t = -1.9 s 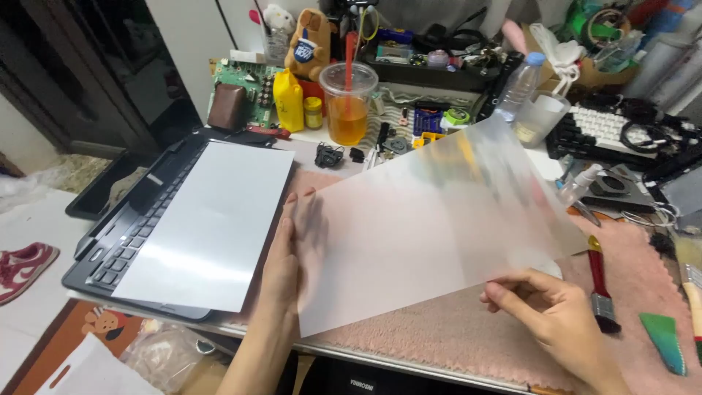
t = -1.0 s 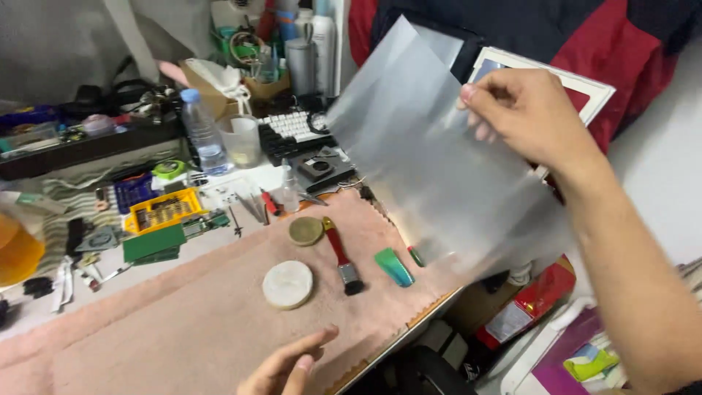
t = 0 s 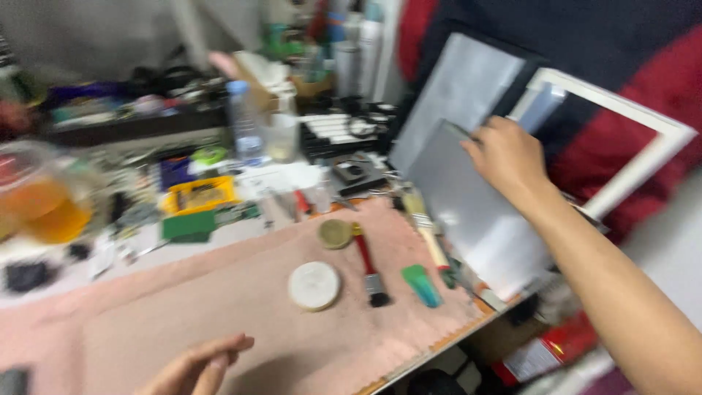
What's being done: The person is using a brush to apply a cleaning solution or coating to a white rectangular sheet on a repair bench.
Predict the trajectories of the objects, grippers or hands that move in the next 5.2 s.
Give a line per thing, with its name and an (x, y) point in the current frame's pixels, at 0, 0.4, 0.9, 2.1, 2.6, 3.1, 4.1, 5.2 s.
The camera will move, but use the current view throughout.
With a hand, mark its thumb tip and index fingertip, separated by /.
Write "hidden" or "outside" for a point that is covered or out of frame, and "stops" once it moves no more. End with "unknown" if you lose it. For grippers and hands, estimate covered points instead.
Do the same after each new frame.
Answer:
translucent plastic sheet: (477, 214) hidden hidden (490, 202) stops
white rectangular sheet: outside outside outside (85, 339) (222, 330) (233, 336) (247, 320) (203, 322)
round white lid: (314, 285) (314, 285) hidden (319, 258) (383, 226) stops
round olive-gold tin: (333, 233) (333, 233) (333, 233) (333, 233) (333, 233) (330, 230) hidden (371, 220)
small clear spray bottle: (321, 188) (321, 188) (321, 188) (321, 188) (321, 188) (321, 188) (321, 188) (292, 274)
left hand: (222, 353)/(242, 342) outside outside outside (117, 385)/(105, 361) (110, 379)/(111, 383) (134, 358)/(135, 359) (129, 347)/(134, 349)
right hand: (464, 144)/(477, 146) (263, 249)/(261, 248) outside (303, 271)/(306, 244) (352, 262)/(359, 229) (332, 247)/(329, 220) (310, 200)/(327, 151) (273, 277)/(266, 270)

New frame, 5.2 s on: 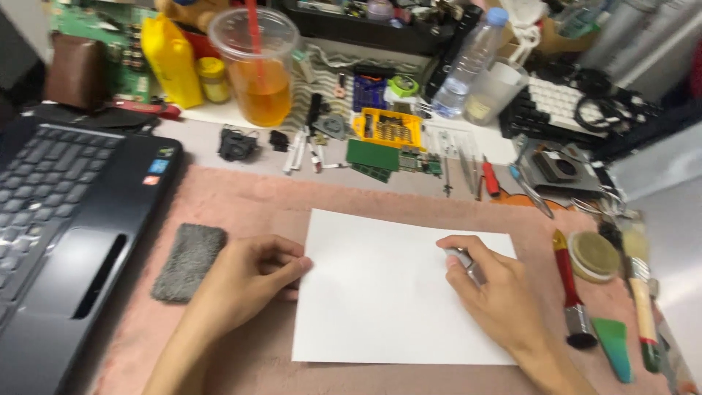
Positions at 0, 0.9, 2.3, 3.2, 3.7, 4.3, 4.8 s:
white rectangular sheet: (406, 291) (412, 298) (401, 293) (359, 281) (384, 291) stops
small clear spray bottle: (465, 263) (450, 326) (434, 168) stops
red and gold handled brush: (569, 285) (569, 285) (569, 285) (569, 285) (567, 278) (338, 195) (298, 185)
left hand: (309, 263)/(308, 264) (306, 265)/(305, 265) (296, 269)/(298, 267) (262, 247)/(258, 242) (276, 288)/(272, 275) (289, 326)/(284, 293) (277, 313)/(265, 251)
right hand: (454, 261)/(444, 248) (439, 325)/(422, 301) (428, 168)/(440, 143) (563, 207)/(564, 194) (551, 301)/(567, 263) (315, 218)/(316, 219) (281, 215)/(287, 217)

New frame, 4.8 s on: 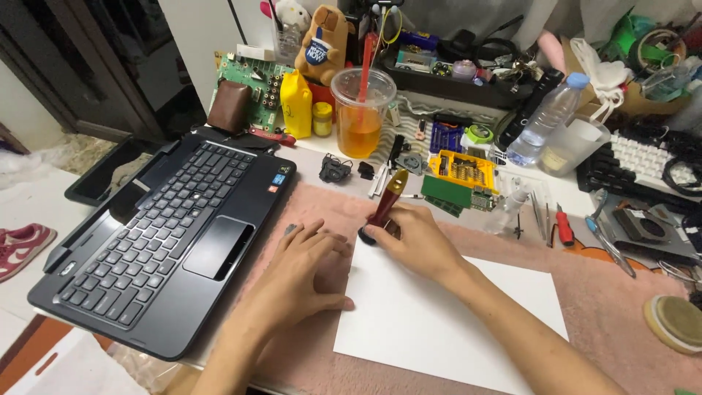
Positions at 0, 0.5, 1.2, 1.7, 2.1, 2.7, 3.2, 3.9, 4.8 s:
red and gold handled brush: (385, 205) (425, 210) (397, 211) (480, 231) (606, 263) (384, 230) (561, 272) (368, 239) (563, 301)
left hand: (351, 313)/(348, 257) (345, 269)/(348, 254) (345, 265)/(347, 257) (344, 275)/(346, 262) (350, 278)/(344, 263) (349, 279)/(347, 239) (346, 278)/(337, 232) (340, 277)/(350, 235) (333, 256)/(350, 240)
right hand: (365, 228)/(369, 232) (396, 234)/(397, 230) (374, 229)/(379, 229) (450, 249)/(449, 244) (560, 272)/(558, 277) (365, 246)/(367, 261) (515, 280)/(509, 280) (358, 257)/(357, 272) (510, 301)/(504, 299)

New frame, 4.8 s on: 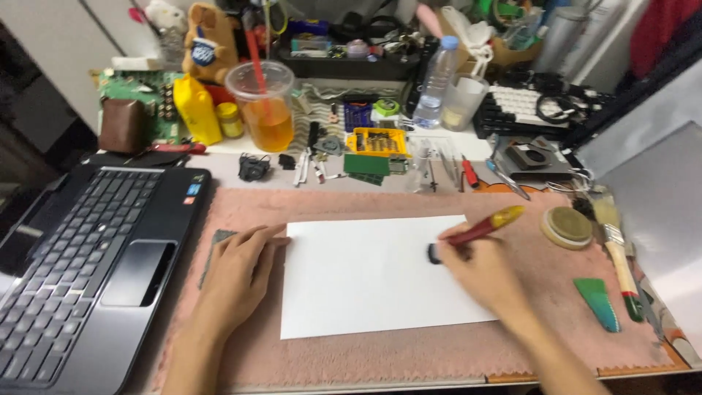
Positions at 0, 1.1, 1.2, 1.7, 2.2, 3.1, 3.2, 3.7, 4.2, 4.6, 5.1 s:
red and gold handled brush: (475, 232) (516, 243) (479, 242) (347, 264) (528, 249) (570, 265) (550, 266) (366, 307) (601, 276) (493, 246) (375, 187)
left hand: (271, 250)/(285, 230) (292, 329)/(291, 243) (297, 328)/(293, 245) (297, 332)/(289, 240) (286, 280)/(292, 249) (296, 300)/(293, 250) (296, 300)/(292, 249) (293, 302)/(290, 252) (285, 269)/(285, 242) (301, 289)/(291, 259) (270, 252)/(269, 250)
right hand: (438, 246)/(434, 246) (476, 254)/(472, 253) (439, 254)/(436, 254) (324, 281)/(318, 287) (481, 262)/(476, 261) (513, 274)/(509, 285) (494, 277)/(489, 283) (334, 325)/(327, 327) (541, 272)/(536, 264) (445, 266)/(436, 258) (337, 219)/(335, 212)

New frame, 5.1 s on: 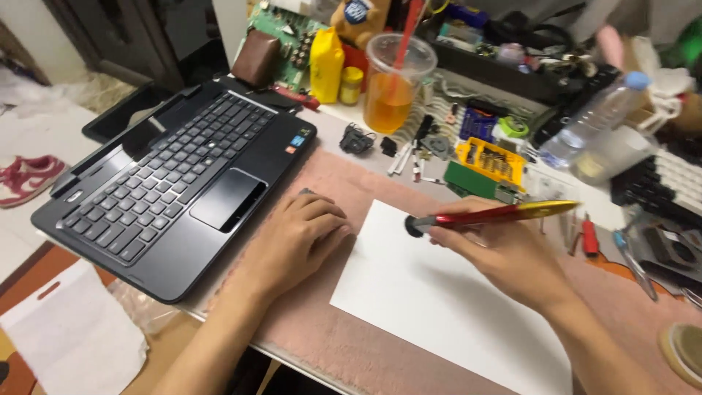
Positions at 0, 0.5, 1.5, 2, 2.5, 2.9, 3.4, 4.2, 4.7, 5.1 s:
red and gold handled brush: (490, 215) (405, 195) (392, 287) (409, 264) (445, 187) (416, 327) (451, 264) (462, 332) (496, 219) (482, 344)
left hand: (351, 234)/(349, 231) (345, 227)/(346, 223) (346, 225)/(343, 223) (343, 224)/(341, 224) (346, 227)/(343, 228) (352, 235)/(346, 232) (358, 252)/(349, 243) (355, 254)/(351, 246) (354, 257)/(356, 250) (351, 255)/(360, 250)
right hand: (433, 231)/(431, 222) (376, 220)/(380, 219) (368, 292)/(367, 286) (385, 276)/(387, 268) (416, 214)/(418, 216) (395, 328)/(396, 325) (427, 278)/(427, 274) (443, 339)/(437, 337) (472, 237)/(464, 242) (462, 353)/(450, 348)

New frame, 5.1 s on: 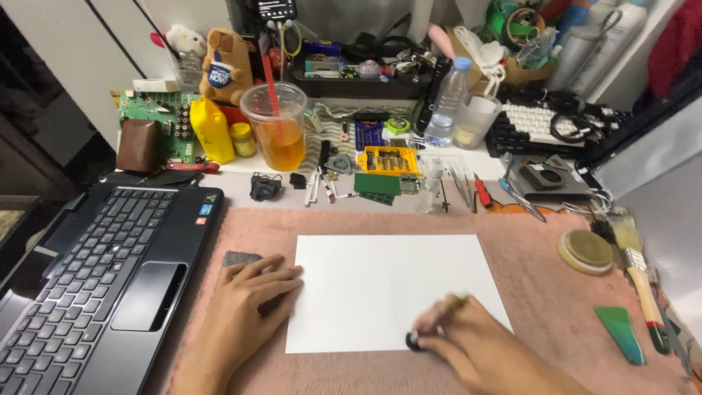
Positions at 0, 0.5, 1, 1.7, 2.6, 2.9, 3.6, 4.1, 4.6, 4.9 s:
red and gold handled brush: (437, 320) (430, 251) (441, 220) (463, 242) (469, 214) (520, 328) (476, 231) (371, 240) (353, 232) (345, 238)
left hand: (296, 294)/(303, 286) (303, 302)/(303, 288) (302, 302)/(302, 287) (301, 305)/(300, 288) (296, 306)/(296, 286) (298, 307)/(297, 287) (300, 303)/(300, 295) (285, 283)/(273, 299) (279, 281)/(262, 301) (281, 282)/(266, 302)
right hand: (423, 336)/(415, 336) (416, 270)/(416, 275) (427, 241)/(424, 246) (448, 256)/(441, 261) (458, 230)/(450, 236) (499, 332)/(489, 331) (434, 247)/(429, 238) (325, 256)/(326, 243) (314, 255)/(315, 248) (309, 260)/(309, 256)

